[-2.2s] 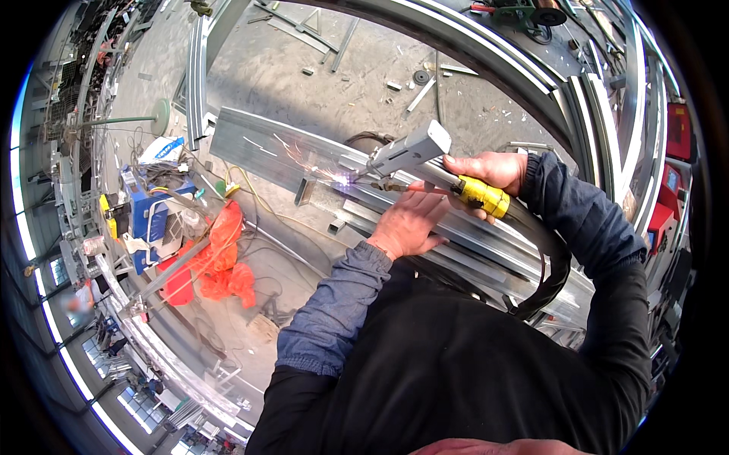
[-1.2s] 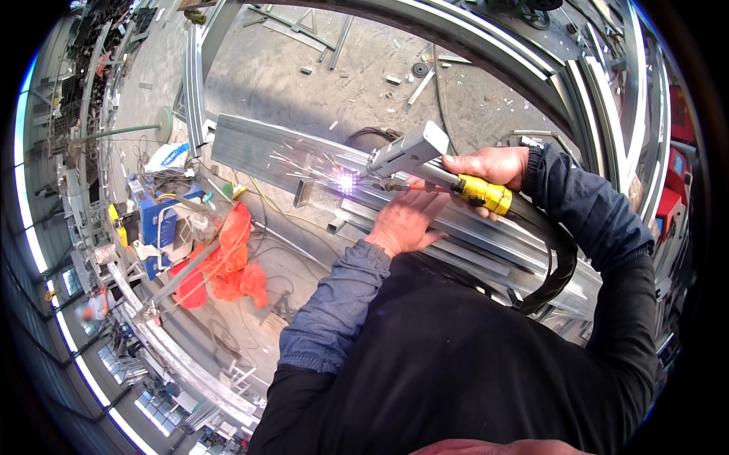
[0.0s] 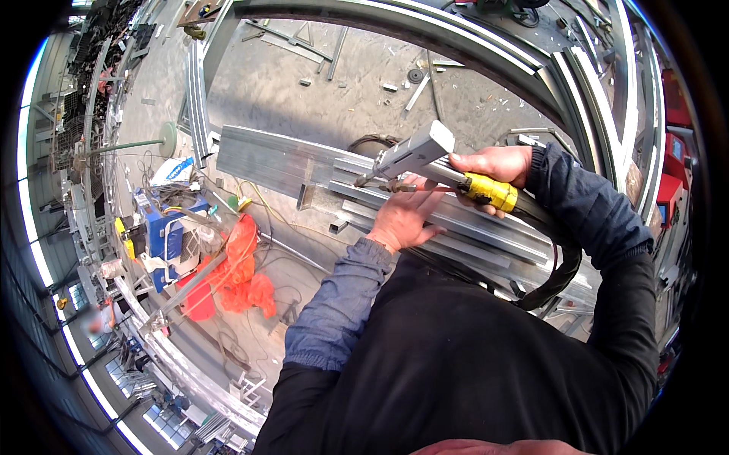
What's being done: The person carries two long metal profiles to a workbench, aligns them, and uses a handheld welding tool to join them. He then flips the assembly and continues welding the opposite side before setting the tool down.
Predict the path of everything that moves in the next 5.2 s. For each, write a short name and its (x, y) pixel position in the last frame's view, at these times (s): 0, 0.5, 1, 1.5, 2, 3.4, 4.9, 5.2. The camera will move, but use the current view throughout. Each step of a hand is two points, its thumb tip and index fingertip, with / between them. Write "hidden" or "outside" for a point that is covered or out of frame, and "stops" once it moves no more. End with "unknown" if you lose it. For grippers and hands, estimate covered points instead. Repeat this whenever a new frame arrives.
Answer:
handheld welding gun with yellow grip: (428, 157) (553, 218) (487, 287) (475, 278) (477, 278) (480, 282) (488, 287) (485, 286)
left hand: (445, 231)/(445, 188) (441, 222)/(442, 181) (433, 211)/(437, 172) (432, 212)/(436, 175) (432, 213)/(436, 160) (439, 194)/(421, 148) (436, 192)/(423, 157) (435, 191)/(425, 158)
right hand: (449, 154)/(449, 199) (568, 263)/(541, 259) (496, 313)/(491, 289) (486, 306)/(486, 280) (487, 306)/(486, 278) (492, 309)/(491, 279) (501, 311)/(501, 278) (499, 312)/(502, 278)

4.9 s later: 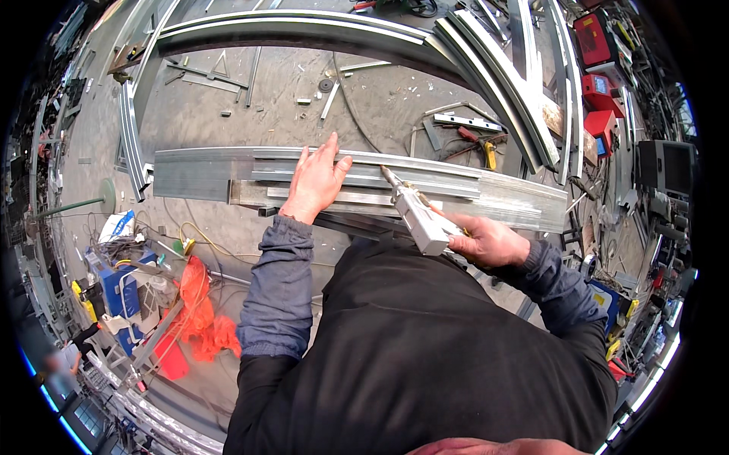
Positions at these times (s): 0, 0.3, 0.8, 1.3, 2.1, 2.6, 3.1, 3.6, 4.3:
handheld welding gun with yellow grip: (424, 225) (421, 225) (420, 228) (485, 195) (442, 150) (443, 151) stops
left hand: (348, 158)/(331, 133) (348, 158)/(333, 134) (348, 159)/(333, 134) (339, 165)/(332, 136) (323, 184)/(331, 145) (322, 183)/(330, 142) (322, 182)/(326, 140) (294, 191)/(282, 149) (284, 236)/(259, 206)
right hand: (446, 242)/(436, 216) (444, 243)/(436, 216) (441, 247)/(434, 217) (516, 213)/(490, 208) (463, 146)/(466, 181) (465, 149)/(464, 177) (466, 150)/(467, 178) stops

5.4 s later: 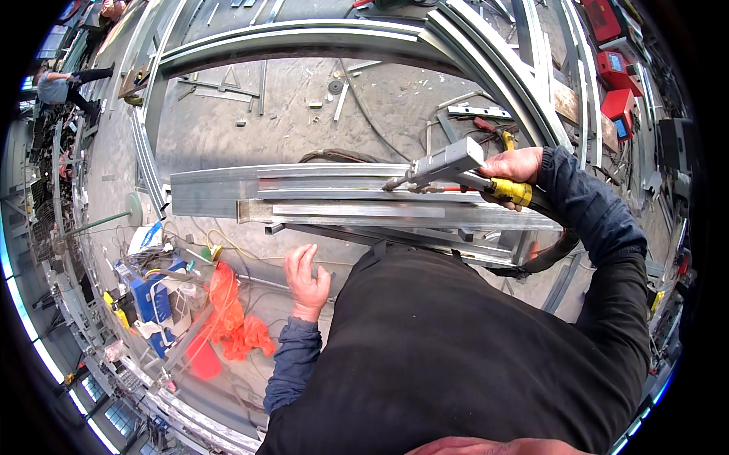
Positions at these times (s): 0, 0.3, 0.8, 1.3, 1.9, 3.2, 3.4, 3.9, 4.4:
handheld welding gun with yellow grip: (453, 165) (452, 169) (492, 155) (506, 255) (485, 252) (482, 248) (483, 248) (485, 247) (489, 248)
left hand: (320, 269)/(315, 246) (325, 267)/(320, 243) (327, 259)/(328, 239) (422, 211)/(424, 172) (439, 196)/(437, 163) (436, 205)/(433, 140) (436, 206)/(433, 140) unknown
right hand: (476, 164)/(485, 196) (474, 170)/(477, 194) (519, 168)/(505, 201) (516, 280)/(512, 251) (501, 278)/(498, 251) (500, 272)/(498, 246) (501, 272)/(499, 247) stops

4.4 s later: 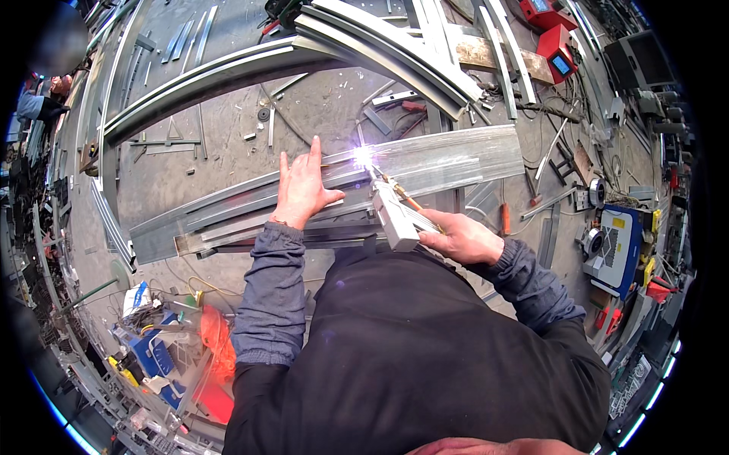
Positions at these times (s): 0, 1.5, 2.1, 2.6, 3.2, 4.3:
handheld welding gun with yellow grip: (395, 218) (638, 120) outside (436, 111) (426, 130) (428, 135)
right hand: (419, 237)/(417, 213) (647, 172)/(576, 148) outside (456, 109)/(443, 135) (444, 127)/(451, 153) (444, 132)/(450, 154)

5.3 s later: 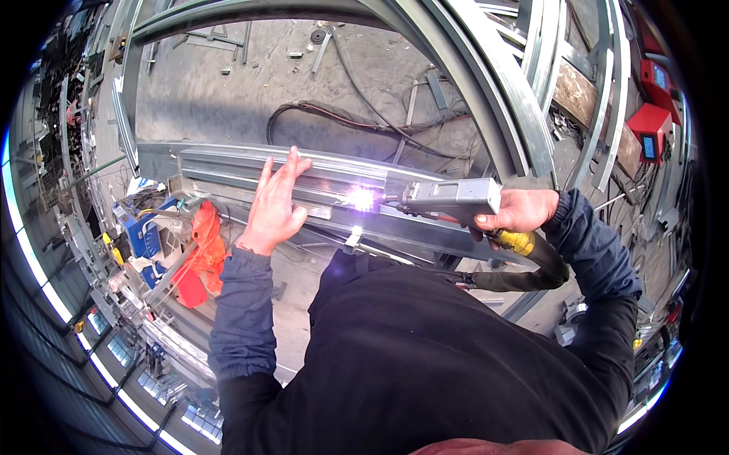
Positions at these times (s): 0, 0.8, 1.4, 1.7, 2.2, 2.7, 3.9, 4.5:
handheld welding gun with yellow grip: (459, 201) (463, 205) (611, 216) (603, 309) (144, 307) (87, 182) (196, 101) (198, 103)
joined metal channel profiles: (279, 176) (279, 176) (279, 176) (279, 176) (279, 176) (279, 176) (268, 161) (299, 149)
left hand: (293, 206)/(294, 145) (250, 241)/(217, 209) (370, 259)/(376, 237) (429, 338)/(467, 298) (247, 307)/(241, 275) (119, 266)/(103, 238) (169, 148)/(170, 131) (186, 130)/(189, 120)
right hand: (473, 222)/(469, 228) (480, 226)/(471, 230) (591, 302)/(563, 209) (528, 396)/(549, 251) (150, 322)/(137, 260) (288, 228)/(282, 188) (342, 195)/(335, 156) (368, 189)/(360, 150)

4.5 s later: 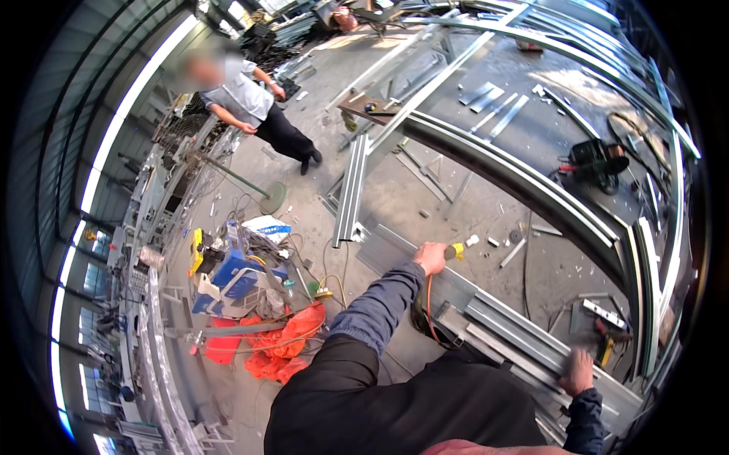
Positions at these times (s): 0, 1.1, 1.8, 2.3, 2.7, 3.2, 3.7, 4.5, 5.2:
handheld welding gun with yellow grip: (465, 245) (457, 254) (455, 257) (459, 256) (460, 260) (465, 255) (463, 257) hidden hidden
joined metal channel profiles: (524, 336) (521, 334) (523, 329) (519, 333) (518, 331) (516, 332) (517, 333) (539, 383) hidden
left hand: (438, 257)/(441, 250) (444, 263)/(447, 249) (441, 262)/(443, 243) (435, 261)/(436, 241) (431, 269)/(431, 243) (428, 266)/(428, 243) (430, 268)/(429, 244) (421, 263)/(423, 241) (414, 268)/(417, 237)
right hand: (562, 380)/(573, 352) (563, 380)/(574, 348) (564, 376)/(574, 347) (561, 375)/(571, 344) (561, 373)/(570, 345) (559, 373)/(569, 342) (560, 372)/(570, 345) (546, 421)/(558, 400) unknown

